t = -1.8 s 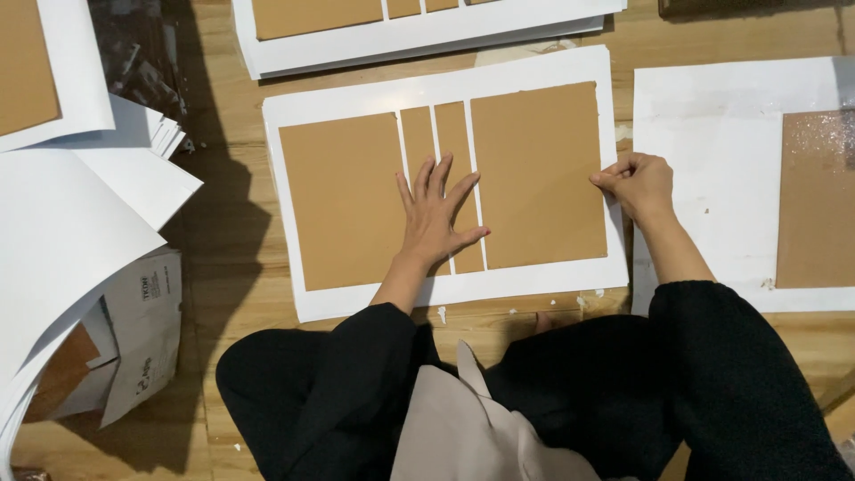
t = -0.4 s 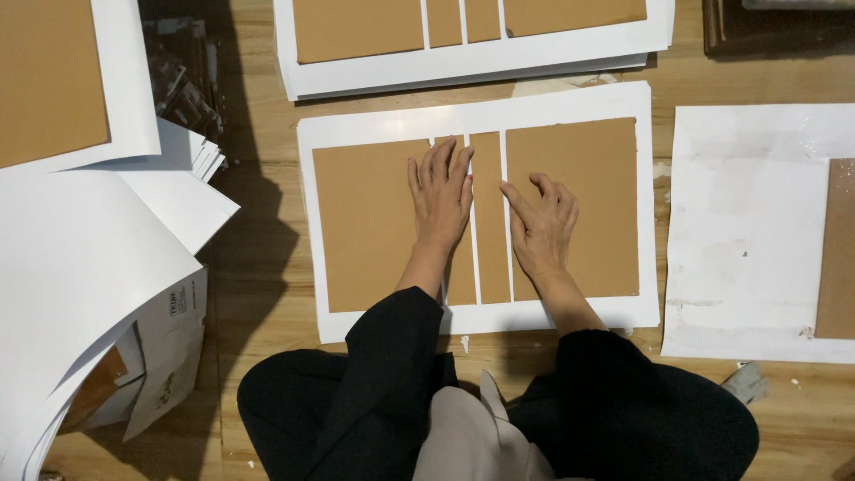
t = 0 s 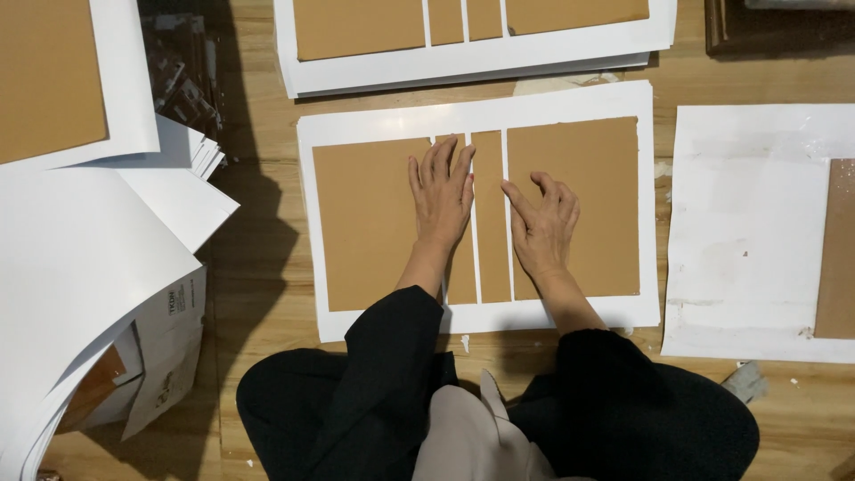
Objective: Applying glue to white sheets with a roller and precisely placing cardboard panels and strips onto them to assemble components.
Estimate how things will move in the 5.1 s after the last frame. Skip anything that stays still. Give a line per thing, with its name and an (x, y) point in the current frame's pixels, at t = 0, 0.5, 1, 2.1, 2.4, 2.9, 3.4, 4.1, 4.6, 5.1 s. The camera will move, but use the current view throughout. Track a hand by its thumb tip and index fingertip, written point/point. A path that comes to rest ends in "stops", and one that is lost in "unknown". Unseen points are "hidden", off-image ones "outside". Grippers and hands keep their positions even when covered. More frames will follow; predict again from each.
left hand: (469, 175)/(472, 148) (459, 172)/(461, 143) (441, 190)/(438, 162) (494, 313)/(487, 263) (492, 312)/(486, 263) (493, 312)/(485, 262) (498, 308)/(486, 258) (468, 265)/(464, 226) (433, 182)/(437, 157) (434, 182)/(443, 154)
right hand: (515, 203)/(501, 187) (517, 202)/(501, 185) (530, 225)/(525, 218) (522, 305)/(522, 298) (522, 305)/(521, 298) (521, 303)/(520, 296) (522, 297)/(521, 293) (530, 269)/(533, 248) (482, 195)/(476, 177) (486, 193)/(469, 173)

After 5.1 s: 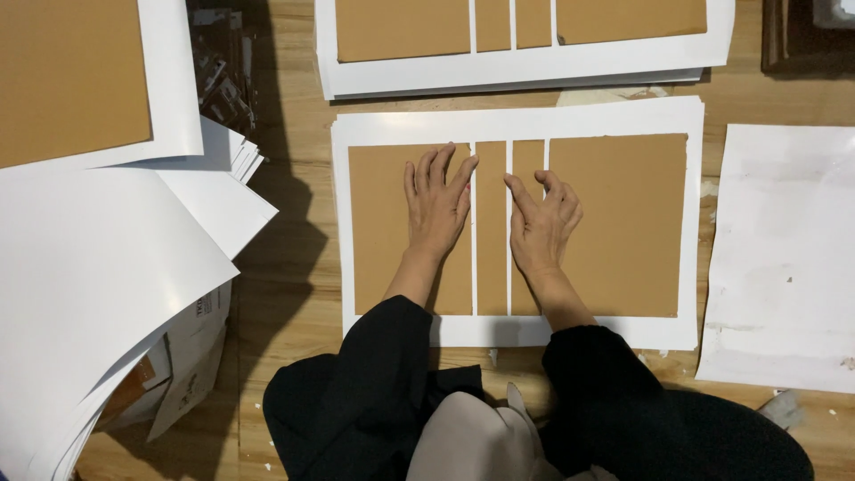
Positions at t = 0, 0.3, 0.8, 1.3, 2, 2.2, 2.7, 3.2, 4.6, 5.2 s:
left hand: (466, 187)/(475, 159) (464, 187)/(476, 159) (464, 188)/(477, 158) (464, 186)/(476, 158) (480, 303)/(474, 256) (484, 320)/(480, 263) (483, 319)/(484, 265) (482, 320)/(483, 265) (459, 322)/(379, 277) (466, 325)/(376, 288)
right hand: (519, 201)/(503, 180) (518, 201)/(502, 179) (516, 200)/(501, 181) (514, 202)/(499, 180) (521, 317)/(521, 312) (518, 320)/(517, 314) (520, 323)/(516, 315) (518, 322)/(514, 315) (492, 323)/(486, 317) (484, 320)/(479, 308)

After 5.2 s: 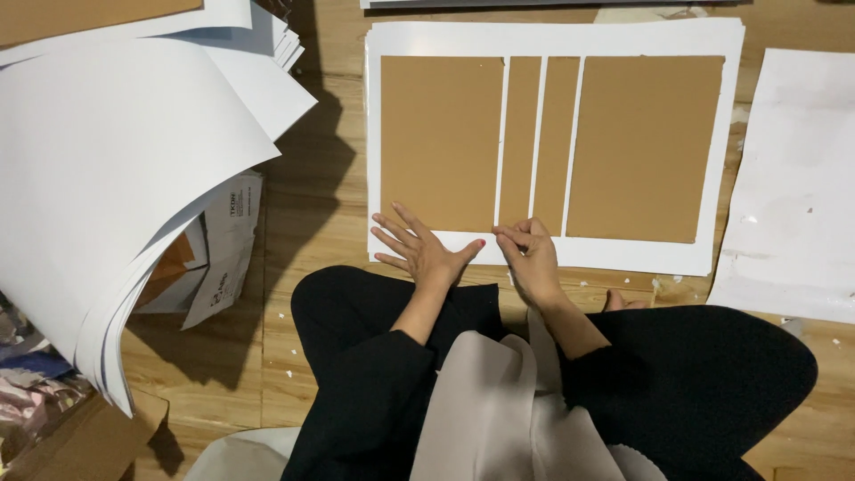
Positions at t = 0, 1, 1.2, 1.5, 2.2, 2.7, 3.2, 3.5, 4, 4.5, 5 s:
white sheet with glued cardboard panels and strips: (546, 144) (546, 144) (536, 134) (541, 120) (535, 137) (531, 112) (530, 125) (534, 139) (529, 171) (534, 142) (544, 131)
left hand: (481, 245)/(395, 204) (484, 173)/(432, 123) (481, 151)/(463, 109) (497, 123)/(467, 80) (552, 91)/(553, 42) (570, 110)/(569, 61) (471, 161)/(449, 126) (480, 184)/(461, 145) (470, 179)/(423, 139) (461, 161)/(424, 127) (480, 100)/(450, 60)
right hand: (499, 238)/(494, 227) (621, 91)/(651, 45) (578, 114)/(605, 69) (564, 94)/(602, 42) (551, 81)/(580, 30) (600, 93)/(652, 47) (584, 136)/(629, 103) (555, 193)/(585, 163) (596, 180)/(641, 126) (569, 140)/(620, 100) (576, 90)/(619, 49)

